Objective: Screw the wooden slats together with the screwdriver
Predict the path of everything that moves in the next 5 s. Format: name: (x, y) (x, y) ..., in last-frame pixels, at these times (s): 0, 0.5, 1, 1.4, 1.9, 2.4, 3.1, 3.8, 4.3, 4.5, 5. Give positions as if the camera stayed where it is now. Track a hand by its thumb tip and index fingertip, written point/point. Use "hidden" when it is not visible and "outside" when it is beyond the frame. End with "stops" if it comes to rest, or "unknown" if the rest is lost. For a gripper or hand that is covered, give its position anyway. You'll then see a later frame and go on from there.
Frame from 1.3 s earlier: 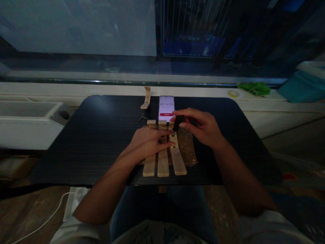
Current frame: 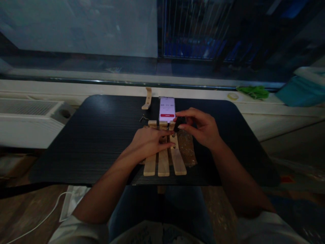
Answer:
black-handled screwdriver: (177, 127) (178, 124) (177, 125) (178, 124) (177, 127) (178, 125) (179, 123) (196, 112) stops
left hand: (173, 143)/(169, 133) (173, 142)/(170, 132) (173, 142)/(170, 131) (173, 142)/(170, 131) (173, 142)/(170, 131) (172, 142)/(170, 131) (172, 142)/(169, 132) (172, 142)/(172, 131) (137, 116)/(134, 123) (139, 115)/(136, 118) (140, 121)/(139, 121)
right hand: (177, 127)/(174, 116) (175, 124)/(173, 115) (176, 126)/(171, 114) (173, 125)/(173, 114) (179, 127)/(171, 115) (177, 125)/(173, 115) (175, 124)/(174, 113) (199, 105)/(202, 94) (202, 103)/(205, 94) stops

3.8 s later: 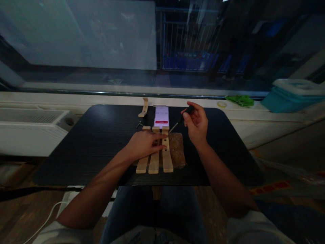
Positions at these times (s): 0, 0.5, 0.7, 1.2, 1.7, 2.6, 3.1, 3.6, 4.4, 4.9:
small dark screw: hidden hidden hidden hidden hidden (132, 121) (131, 123) (129, 127) (137, 131) (153, 140)
left hand: (165, 145)/(165, 136) (134, 122)/(131, 129) (136, 122)/(133, 125) (137, 127)/(136, 128) (132, 125)/(132, 126) (131, 122)/(130, 120) (132, 122)/(127, 120) (131, 125)/(127, 124) (137, 130)/(134, 129) (153, 141)/(153, 141)
right hand: (184, 113)/(187, 104) (187, 111)/(190, 104) (187, 111)/(190, 105) (187, 111)/(191, 105) (187, 111)/(191, 105) (188, 111)/(192, 104) (191, 110)/(194, 102) (192, 111)/(194, 103) (187, 113)/(186, 105) (186, 115)/(186, 104)

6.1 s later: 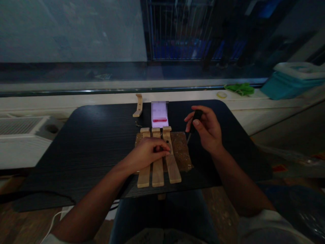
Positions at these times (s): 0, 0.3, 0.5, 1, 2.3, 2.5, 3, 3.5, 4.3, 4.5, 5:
black-handled screwdriver: (193, 125) (194, 125) (194, 126) (193, 125) (178, 138) (177, 140) stops
right hand: (194, 121)/(193, 110) (194, 121)/(193, 109) (193, 121)/(193, 109) (194, 121)/(196, 111) (179, 142)/(179, 126) (176, 144)/(177, 128) (175, 146)/(175, 129) (172, 147)/(171, 131) (172, 145)/(169, 131) (173, 145)/(171, 130) (175, 144)/(174, 129)

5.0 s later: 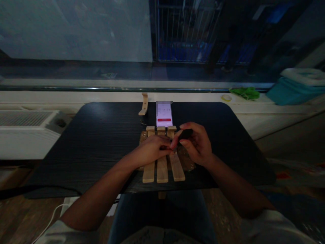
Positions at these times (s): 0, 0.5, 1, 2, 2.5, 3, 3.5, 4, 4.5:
right hand: (180, 143)/(181, 128) (180, 144)/(181, 129) (179, 144)/(178, 131) (179, 144)/(180, 128) (178, 147)/(176, 130) (184, 143)/(175, 127) (177, 140)/(170, 130) (173, 141)/(171, 130) (185, 137)/(177, 118)

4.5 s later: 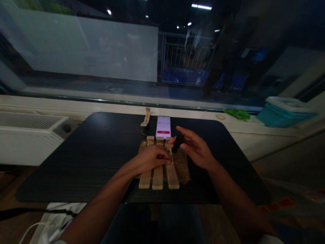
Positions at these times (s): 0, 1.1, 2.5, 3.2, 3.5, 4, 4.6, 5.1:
right hand: (180, 146)/(174, 129) (172, 151)/(171, 138) (174, 150)/(174, 136) (174, 150)/(173, 135) (181, 147)/(175, 136) (177, 150)/(176, 135) (180, 150)/(176, 137) (177, 151)/(175, 138)

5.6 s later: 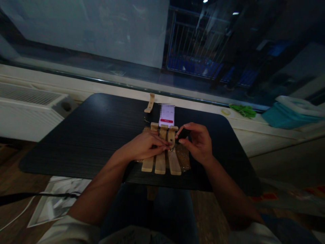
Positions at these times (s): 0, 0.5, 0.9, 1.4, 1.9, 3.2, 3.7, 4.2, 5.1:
right hand: (178, 141)/(183, 128) (185, 140)/(184, 126) (186, 140)/(187, 128) (180, 140)/(186, 125) (178, 141)/(185, 127) (183, 141)/(182, 128) (179, 141)/(182, 127) (177, 141)/(181, 127) (183, 141)/(183, 126)

